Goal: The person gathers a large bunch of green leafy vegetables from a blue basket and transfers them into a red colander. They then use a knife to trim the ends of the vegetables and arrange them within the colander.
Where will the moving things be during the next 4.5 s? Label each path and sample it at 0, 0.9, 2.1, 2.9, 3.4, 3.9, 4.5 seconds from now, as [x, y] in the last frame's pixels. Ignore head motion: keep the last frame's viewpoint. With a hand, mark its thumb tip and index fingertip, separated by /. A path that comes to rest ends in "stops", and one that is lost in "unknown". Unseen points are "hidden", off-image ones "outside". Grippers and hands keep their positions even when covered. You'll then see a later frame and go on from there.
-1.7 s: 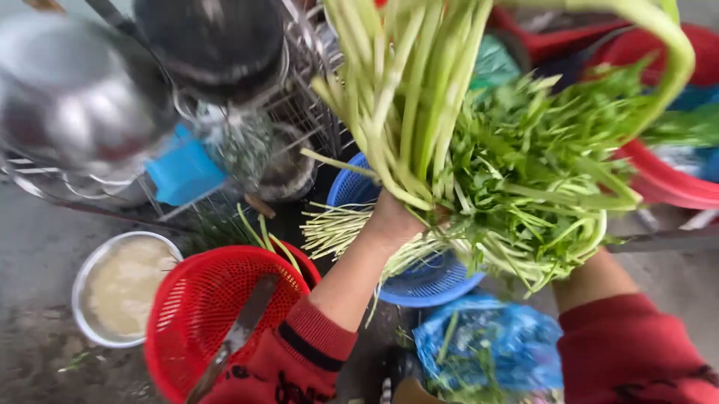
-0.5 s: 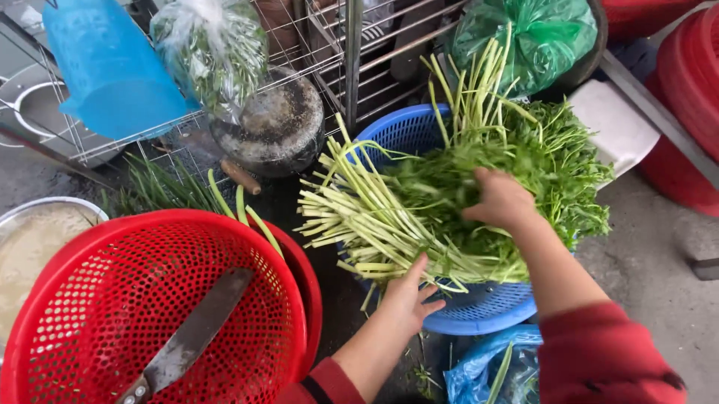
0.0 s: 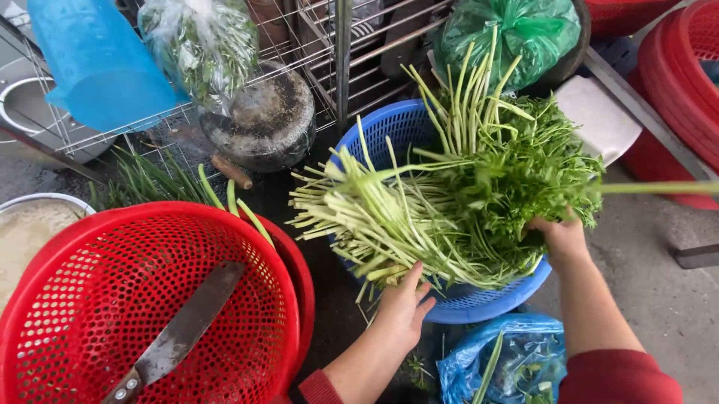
small bunch of leafy green stalks: [472, 118] [480, 123] [535, 96] [422, 178] [422, 178] hidden hidden
left hand: [419, 265]/[413, 272] [388, 261]/[392, 264] [411, 275]/[410, 287] [407, 300]/[404, 316] [385, 301]/[388, 320] [385, 308]/[382, 326] [441, 190]/[429, 224]
right hand: [530, 221]/[543, 206] [487, 135]/[495, 152] [494, 126]/[495, 118] [511, 173]/[516, 192] [534, 121]/[525, 140] [469, 170]/[452, 126] [584, 180]/[562, 169]

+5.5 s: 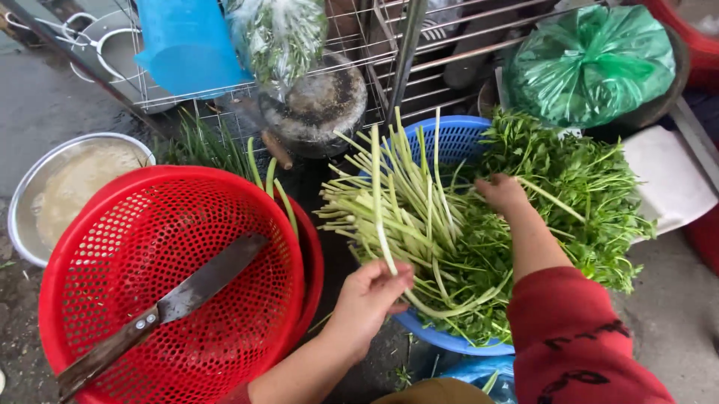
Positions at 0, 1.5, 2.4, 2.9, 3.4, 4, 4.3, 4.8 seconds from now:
large bunch of leafy green stalks: [438, 241] [415, 231] [446, 232] [518, 226] [442, 240] [492, 226] [413, 245] [516, 216]
left hand: [407, 280]/[408, 272] [418, 245]/[415, 246] [406, 261]/[396, 256] [386, 274]/[387, 249] [380, 255]/[376, 228] [357, 241]/[355, 219] [355, 234]/[355, 211] [367, 221]/[358, 202]
right hand: [474, 179]/[489, 174] [407, 252]/[416, 217] [437, 259]/[436, 226] [490, 246]/[496, 199] [423, 257]/[428, 230] [460, 249]/[463, 208] [390, 273]/[406, 207] [486, 234]/[491, 182]

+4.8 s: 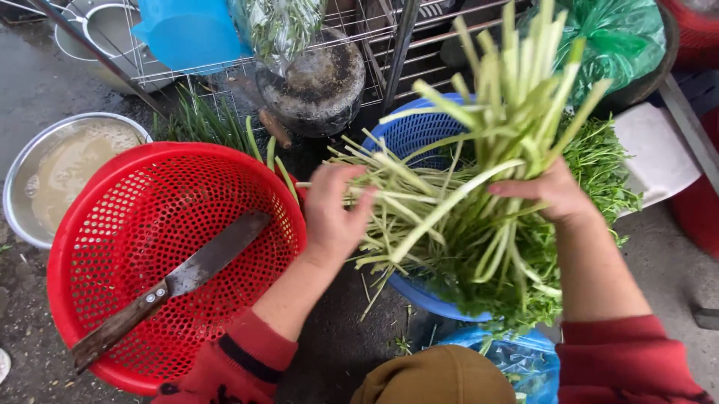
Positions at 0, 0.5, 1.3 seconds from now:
large bunch of leafy green stalks: [519, 168] [547, 146] [495, 150]
left hand: [372, 185]/[363, 166] [399, 226]/[372, 213] [517, 178]/[493, 142]
right hand: [486, 197]/[491, 146] [526, 151]/[536, 117] [476, 164]/[489, 95]

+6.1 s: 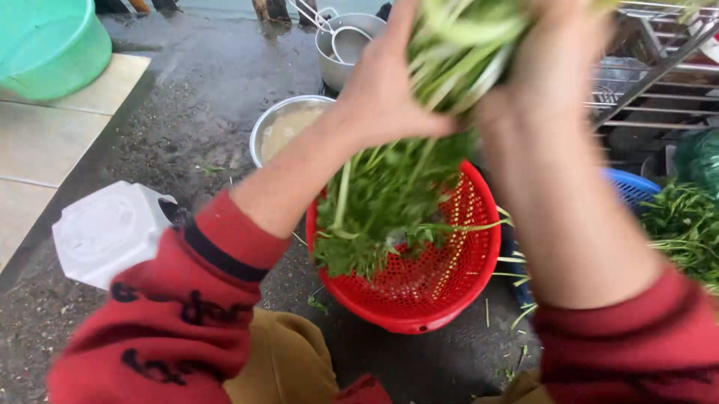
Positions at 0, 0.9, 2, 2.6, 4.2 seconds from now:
large bunch of leafy green stalks: [438, 95] [387, 156] [380, 135] [371, 137] [380, 138]
left hand: [467, 123]/[450, 34] [392, 184]/[391, 132] [393, 139]/[386, 101] [387, 138]/[389, 99] [396, 140]/[378, 115]

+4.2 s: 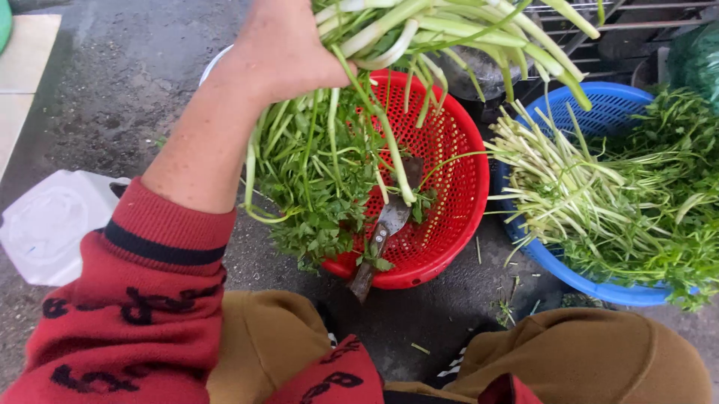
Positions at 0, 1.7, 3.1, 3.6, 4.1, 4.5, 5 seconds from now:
large bunch of leafy green stalks: [343, 62] [370, 160] [374, 172] [346, 174] [323, 168] [315, 168] [305, 164]
large knife with wooden handle: [389, 222] [607, 222] [404, 198] [454, 207] [605, 218] [599, 218] [599, 218]
left hand: [364, 62]/[336, 30] [357, 169]/[366, 147] [367, 174]/[369, 166] [353, 156]/[353, 136] [344, 141]/[335, 113] [331, 138]/[323, 111] [306, 136]/[304, 107]
right hand: [643, 260]/[642, 249] [625, 247]/[587, 222] [394, 204]/[401, 211] [471, 238]/[462, 217] [598, 236]/[611, 225] [437, 202]/[400, 153] [397, 172]/[377, 160]

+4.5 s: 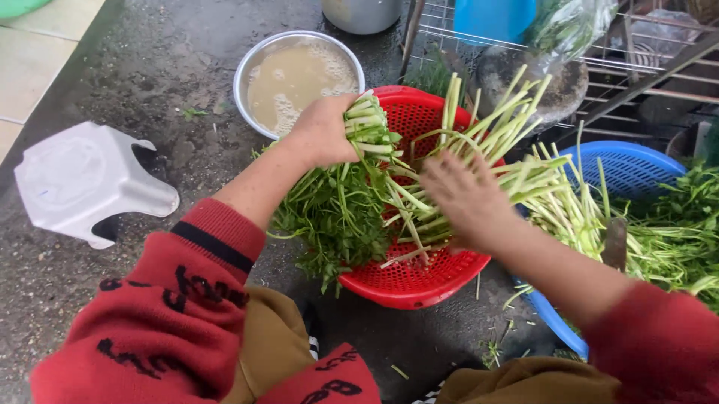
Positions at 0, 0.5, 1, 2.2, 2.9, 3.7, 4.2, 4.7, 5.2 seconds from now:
large bunch of leafy green stalks: [343, 180] [334, 173] [337, 176] [383, 192] [390, 191] [391, 208] [399, 198] [388, 211] [389, 206]
left hand: [365, 153]/[363, 125] [341, 146]/[345, 117] [339, 142]/[341, 114] [402, 149]/[393, 119] [421, 175]/[429, 117] [434, 176]/[405, 142] [442, 153]/[407, 122] [432, 174]/[396, 125] [407, 194]/[389, 127]
right hand: [454, 237]/[429, 180] [419, 197]/[401, 181] [439, 200]/[433, 192] [388, 179]/[405, 174] [405, 195]/[426, 163] [417, 174]/[435, 175] [470, 234]/[469, 232] [432, 212]/[438, 218] [432, 202]/[460, 204]

